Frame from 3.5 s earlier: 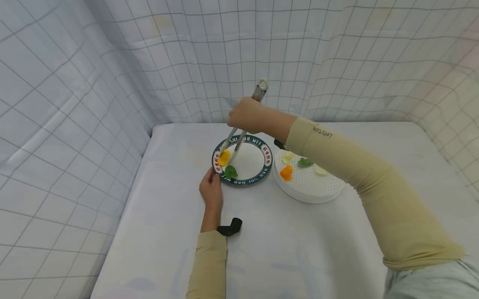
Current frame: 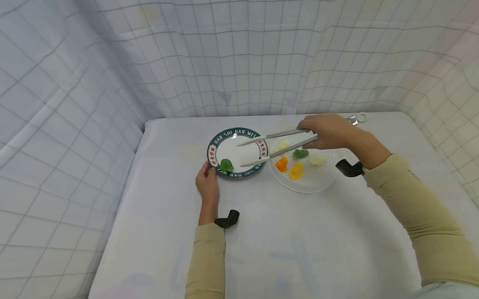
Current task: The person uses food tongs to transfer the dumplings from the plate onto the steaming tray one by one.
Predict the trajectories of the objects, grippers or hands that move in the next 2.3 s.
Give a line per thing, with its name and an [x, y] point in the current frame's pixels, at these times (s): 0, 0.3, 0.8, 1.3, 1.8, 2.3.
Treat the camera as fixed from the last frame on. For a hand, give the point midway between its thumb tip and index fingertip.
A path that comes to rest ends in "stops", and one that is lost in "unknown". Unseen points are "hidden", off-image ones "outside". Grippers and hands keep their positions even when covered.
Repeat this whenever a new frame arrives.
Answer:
metal food tongs with white tips: hidden [283, 144] [279, 147] [276, 149] [278, 150] [299, 144]
green dumpling: [227, 165] [227, 165] [227, 165] [224, 164] [226, 163] [241, 151]

